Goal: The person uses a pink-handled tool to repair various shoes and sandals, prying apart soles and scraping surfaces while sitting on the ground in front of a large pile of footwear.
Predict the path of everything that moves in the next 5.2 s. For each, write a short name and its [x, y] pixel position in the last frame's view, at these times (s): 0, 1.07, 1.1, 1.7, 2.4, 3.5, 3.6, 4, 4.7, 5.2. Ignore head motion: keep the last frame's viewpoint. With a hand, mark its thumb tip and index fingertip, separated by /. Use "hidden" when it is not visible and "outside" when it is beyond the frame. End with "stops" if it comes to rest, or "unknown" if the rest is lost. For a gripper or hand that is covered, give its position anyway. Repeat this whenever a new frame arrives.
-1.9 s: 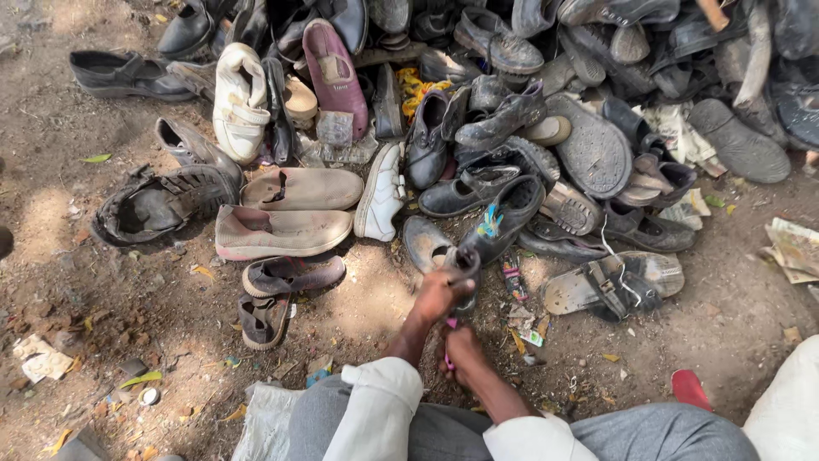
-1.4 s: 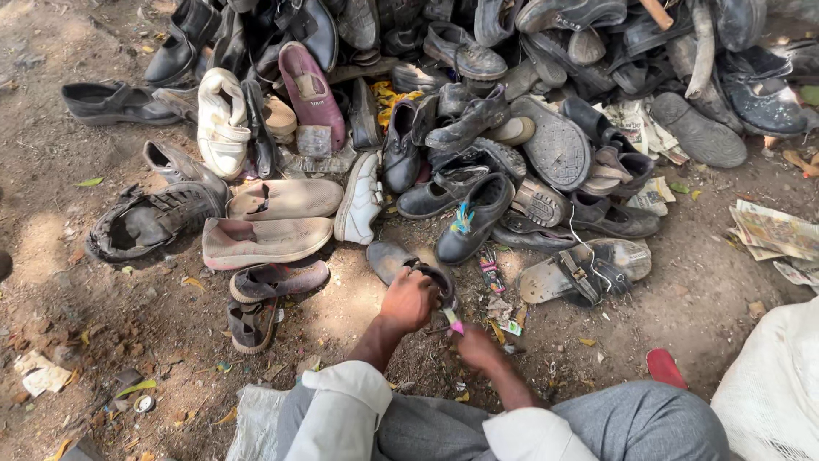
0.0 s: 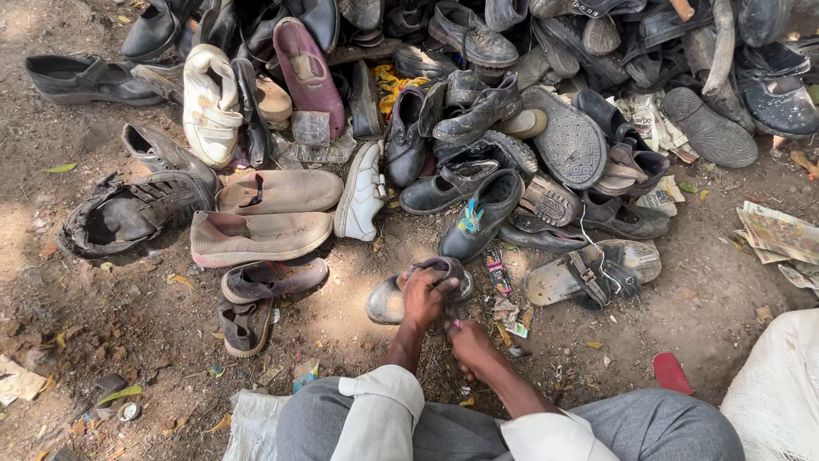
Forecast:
pink-handled knife: [452, 320] [442, 333] [439, 338] [440, 329] [424, 302] [419, 341] [418, 343] [404, 367] [402, 358] [422, 344]
small dusty black shoe with tan inner sole: [417, 292] [422, 290] [421, 293] [428, 289] [395, 277] [402, 276] [401, 277] [400, 271] [398, 285] [376, 282]
left hand: [456, 283]/[451, 277] [441, 268]/[439, 256] [440, 267]/[439, 258] [423, 308]/[403, 289] [408, 303]/[392, 294] [406, 295]/[396, 290] [405, 294]/[394, 290] [399, 288]/[389, 292] [367, 289]/[369, 292] [389, 298]/[381, 304]
right hand: [451, 326]/[450, 339] [436, 349]/[443, 353] [436, 349]/[442, 355] [441, 343]/[445, 352] [430, 314]/[437, 329] [420, 351]/[423, 366] [419, 353]/[425, 371] [402, 375]/[410, 395] [402, 371]/[415, 388] [421, 351]/[429, 362]

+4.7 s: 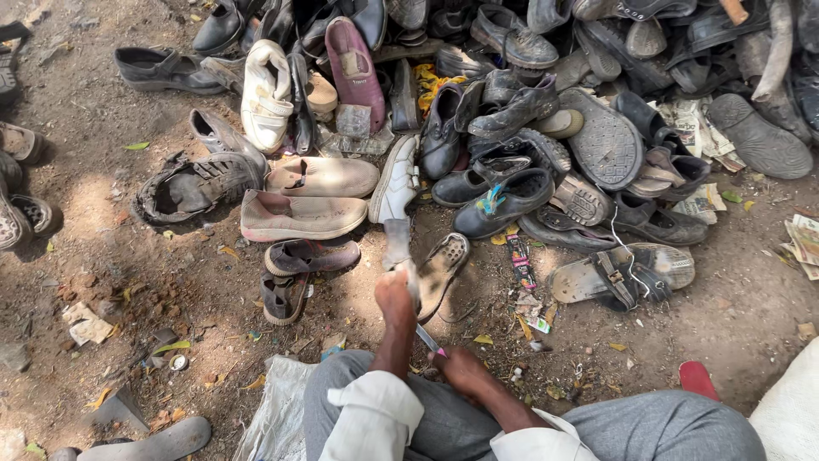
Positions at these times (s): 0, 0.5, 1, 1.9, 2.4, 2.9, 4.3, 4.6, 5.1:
pink-handled knife: [431, 342] [451, 332] [455, 324] [459, 327] [447, 328] [446, 307] [435, 297] [438, 295] [437, 302]
small dusty black shoe with tan inner sole: [433, 274] [411, 268] [436, 262] [443, 254] [439, 263] [434, 268] stops
dusty grey shoe upper piece: hidden hidden hidden hidden hidden [390, 265] [368, 273] stops
left hand: [402, 275]/[404, 278] [423, 283]/[415, 289] [458, 283]/[450, 284] [460, 262]/[457, 268] [450, 256]/[449, 264] [424, 287]/[415, 297] [416, 289]/[414, 291] [417, 285]/[412, 289] [415, 274]/[416, 274]
right hand: [431, 353]/[442, 372] [450, 338]/[457, 351] [460, 332]/[456, 347] [452, 333]/[453, 355] [439, 329]/[436, 343] [446, 329]/[443, 340] [448, 307]/[448, 311] [452, 304]/[455, 316] [448, 311]/[453, 323]

